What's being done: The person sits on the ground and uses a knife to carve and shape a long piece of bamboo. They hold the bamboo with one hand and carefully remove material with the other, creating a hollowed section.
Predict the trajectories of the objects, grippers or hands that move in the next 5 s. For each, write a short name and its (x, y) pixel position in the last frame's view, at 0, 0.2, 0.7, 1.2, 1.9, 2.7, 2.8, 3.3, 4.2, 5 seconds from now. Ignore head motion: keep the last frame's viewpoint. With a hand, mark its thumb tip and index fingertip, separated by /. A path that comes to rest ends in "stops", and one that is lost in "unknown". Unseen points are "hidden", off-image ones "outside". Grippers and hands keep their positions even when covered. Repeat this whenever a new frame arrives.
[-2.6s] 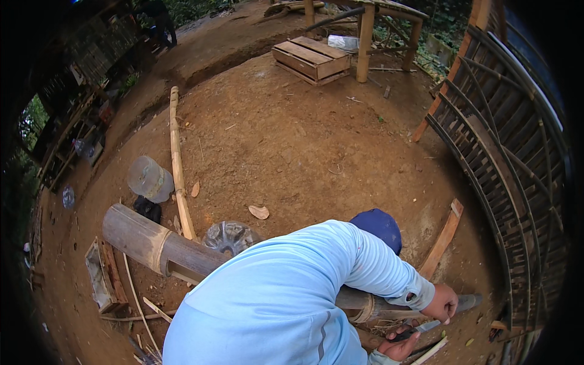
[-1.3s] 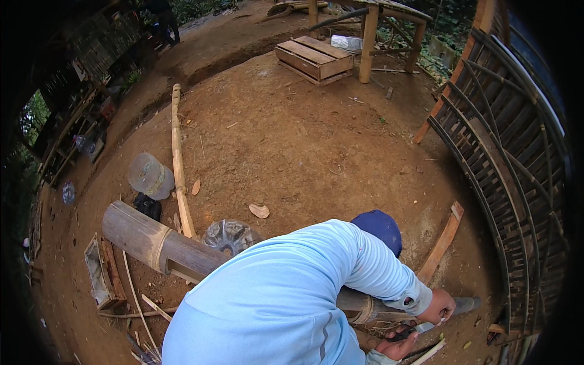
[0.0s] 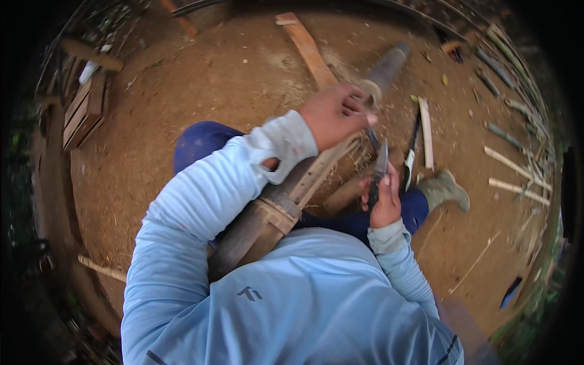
long bamboo pole with carved slots: (304, 178) (304, 178) (306, 158) (302, 156) (303, 156) (301, 154) (301, 158) (303, 157) (306, 155) (308, 155)
small black-handled carving knife: (379, 175) (377, 188) (350, 181) (338, 169) (342, 161) (338, 165) (340, 167) (346, 154) (354, 138) (362, 133)
left hand: (372, 124)/(361, 99) (343, 152)/(350, 108) (307, 199)/(322, 145) (288, 189)/(315, 143) (291, 189)/(318, 144) stops
right hand: (386, 176)/(383, 161) (378, 195)/(376, 185) (353, 187)/(355, 179) (342, 173)/(344, 174) (343, 169)/(345, 169) (340, 171)/(342, 170) (341, 170)/(343, 170) (346, 160)/(348, 161) (355, 143)/(357, 143) (362, 139)/(364, 140)

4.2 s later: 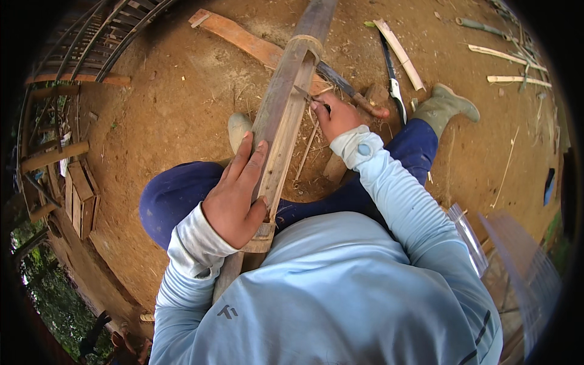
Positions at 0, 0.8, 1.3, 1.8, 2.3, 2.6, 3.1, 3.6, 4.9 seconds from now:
small black-handled carving knife: (312, 99) (320, 87) (312, 98) (313, 98) (306, 143) (308, 125) (308, 140) (306, 137) (314, 105)
left hand: (256, 200)/(261, 141) (252, 202)/(256, 142) (252, 202)/(258, 142) (258, 191)/(246, 138) (272, 176)/(249, 131) (274, 180)/(254, 131) (271, 188)/(258, 135) (272, 190)/(261, 138) (272, 190)/(262, 138)
right hand: (315, 103)/(319, 101) (322, 95)/(327, 93) (316, 99)/(320, 97) (316, 104)/(322, 102) (311, 144)/(317, 142) (309, 134)/(314, 132) (310, 144)/(315, 142) (308, 143)/(314, 141) (314, 112)/(320, 111)

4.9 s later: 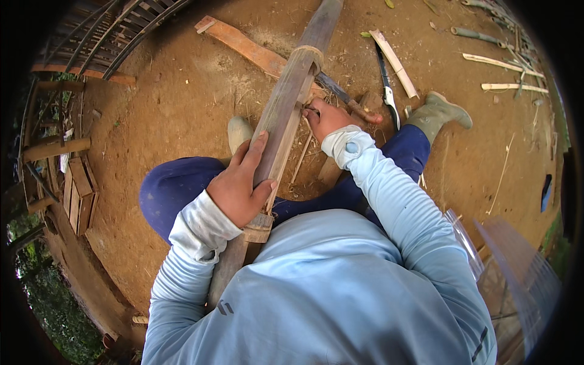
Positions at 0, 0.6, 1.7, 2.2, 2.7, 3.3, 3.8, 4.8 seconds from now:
small black-handled carving knife: (308, 109) (311, 96) (314, 84) (322, 82) (353, 91) (331, 77) (327, 78) (350, 102)
right hand: (307, 115)/(314, 114) (311, 101)/(315, 101) (315, 86)/(320, 84) (320, 87)/(325, 85) (354, 93)/(354, 90) (336, 77)/(340, 77) (333, 78)/(338, 78) (327, 105)/(337, 101)

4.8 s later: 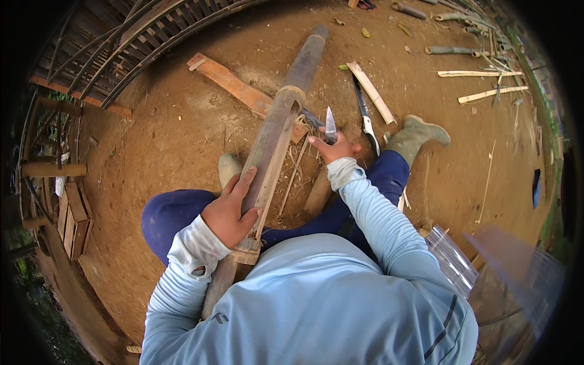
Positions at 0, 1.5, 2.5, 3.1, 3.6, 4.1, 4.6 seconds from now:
small black-handled carving knife: (330, 134) (313, 118) (313, 121) (312, 130) (316, 123) (334, 159) (305, 172)
right hand: (309, 139)/(319, 134) (318, 116)/(320, 116) (314, 124)/(315, 122) (299, 130)/(302, 132) (302, 128)/(304, 134) (322, 157)/(329, 154) (303, 176)/(304, 164)

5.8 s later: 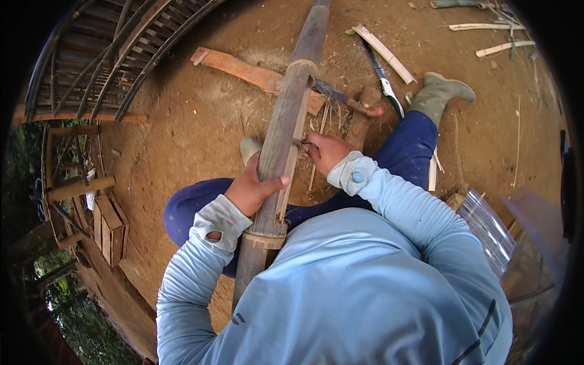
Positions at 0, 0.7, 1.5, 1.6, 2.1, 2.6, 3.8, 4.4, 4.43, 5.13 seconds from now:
small black-handled carving knife: (305, 143) (303, 146) (306, 138) (306, 143) (307, 136) (312, 113) (315, 94) (316, 92) (316, 93) (324, 103)
right hand: (308, 146)/(311, 146) (308, 147)/(313, 146) (305, 141)/(311, 141) (307, 148)/(313, 147) (308, 139)/(313, 139) (311, 121)/(316, 120) (316, 101)/(319, 102) (316, 98)/(320, 99) (317, 96)/(321, 97) (315, 105)/(323, 102)

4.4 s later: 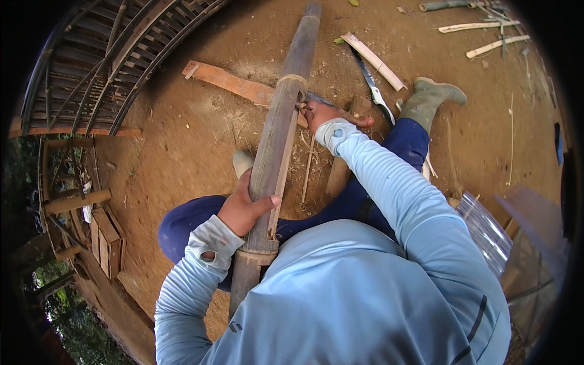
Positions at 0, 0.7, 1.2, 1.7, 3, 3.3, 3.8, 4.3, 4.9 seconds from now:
small black-handled carving knife: (304, 106) (312, 116) (315, 104) (310, 100) (299, 168) (298, 155) (298, 154) (298, 153) (300, 147)
right hand: (304, 109)/(309, 110) (303, 118)/(311, 114) (323, 106)/(326, 106) (321, 103)/(320, 100) (302, 173)/(300, 167) (299, 160)/(301, 158) (300, 159)/(301, 156) (298, 157)/(299, 154) (301, 152)/(302, 150)

